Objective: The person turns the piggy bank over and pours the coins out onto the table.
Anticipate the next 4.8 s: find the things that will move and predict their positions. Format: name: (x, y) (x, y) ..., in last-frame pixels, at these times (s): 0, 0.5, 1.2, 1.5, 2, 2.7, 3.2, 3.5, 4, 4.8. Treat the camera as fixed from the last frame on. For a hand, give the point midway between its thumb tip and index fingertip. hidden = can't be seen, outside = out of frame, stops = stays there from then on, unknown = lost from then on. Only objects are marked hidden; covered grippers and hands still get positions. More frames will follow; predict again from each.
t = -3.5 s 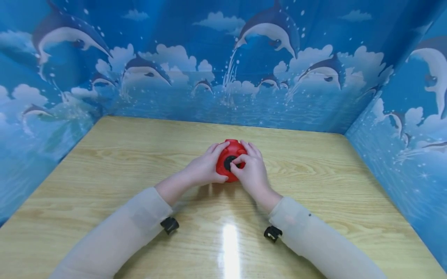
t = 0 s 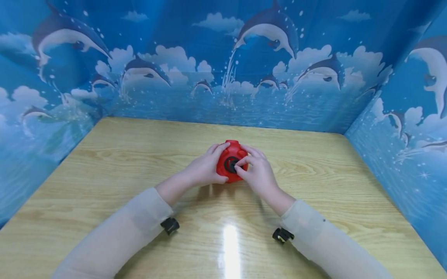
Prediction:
black round plug: (234, 164) (239, 166) (245, 167) (251, 167) (259, 165) (267, 164) (269, 164) (270, 163) (274, 162) (279, 161)
right hand: (235, 167) (239, 169) (244, 168) (250, 169) (259, 167) (266, 166) (269, 165) (270, 165) (274, 163) (280, 162)

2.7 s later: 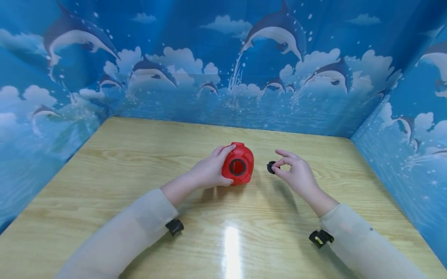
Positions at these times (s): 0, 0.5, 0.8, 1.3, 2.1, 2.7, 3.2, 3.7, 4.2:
black round plug: (272, 167) (275, 167) (276, 166) (279, 165) (285, 164) (287, 163) (288, 164) stops
right hand: (272, 169) (274, 168) (276, 168) (280, 166) (286, 165) (289, 165) (289, 166) stops

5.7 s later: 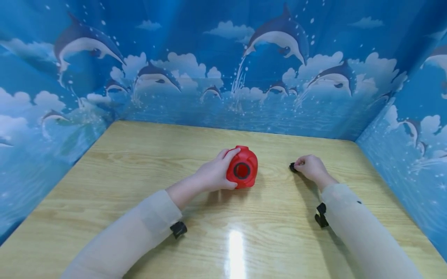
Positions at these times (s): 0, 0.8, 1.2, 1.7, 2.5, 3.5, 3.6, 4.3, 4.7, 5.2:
left hand: (239, 168) (239, 168) (239, 168) (239, 168) (239, 168) (238, 167) (239, 167) (239, 167) (238, 166) (230, 155)
right hand: (295, 167) (295, 168) (296, 166) (291, 167) (280, 171) (263, 180) (262, 180) (258, 167) stops

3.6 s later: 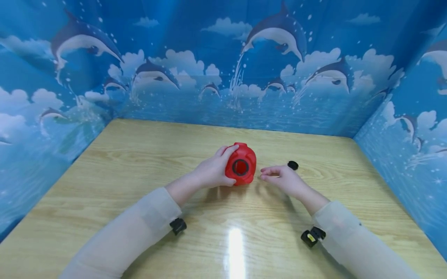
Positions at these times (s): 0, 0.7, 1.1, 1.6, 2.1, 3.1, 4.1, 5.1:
left hand: (237, 164) (238, 164) (237, 163) (229, 152) (232, 153) (233, 156) (232, 160) (234, 159)
right hand: (260, 177) (256, 163) (252, 163) (253, 163) (256, 154) (256, 156) (252, 162) (254, 157)

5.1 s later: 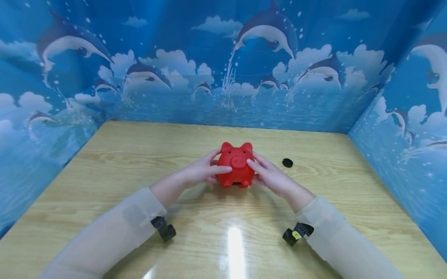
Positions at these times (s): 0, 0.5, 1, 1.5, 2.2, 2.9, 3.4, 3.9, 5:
red piggy bank: (236, 165) (234, 164) (233, 165) (233, 164) (234, 157) (235, 151) (234, 156) (233, 156) (231, 158)
left hand: (228, 158) (226, 158) (226, 159) (228, 159) (229, 158) (230, 154) (230, 151) (228, 147) (227, 149)
right hand: (248, 156) (246, 156) (243, 158) (242, 159) (242, 157) (242, 155) (241, 151) (241, 148) (237, 150)

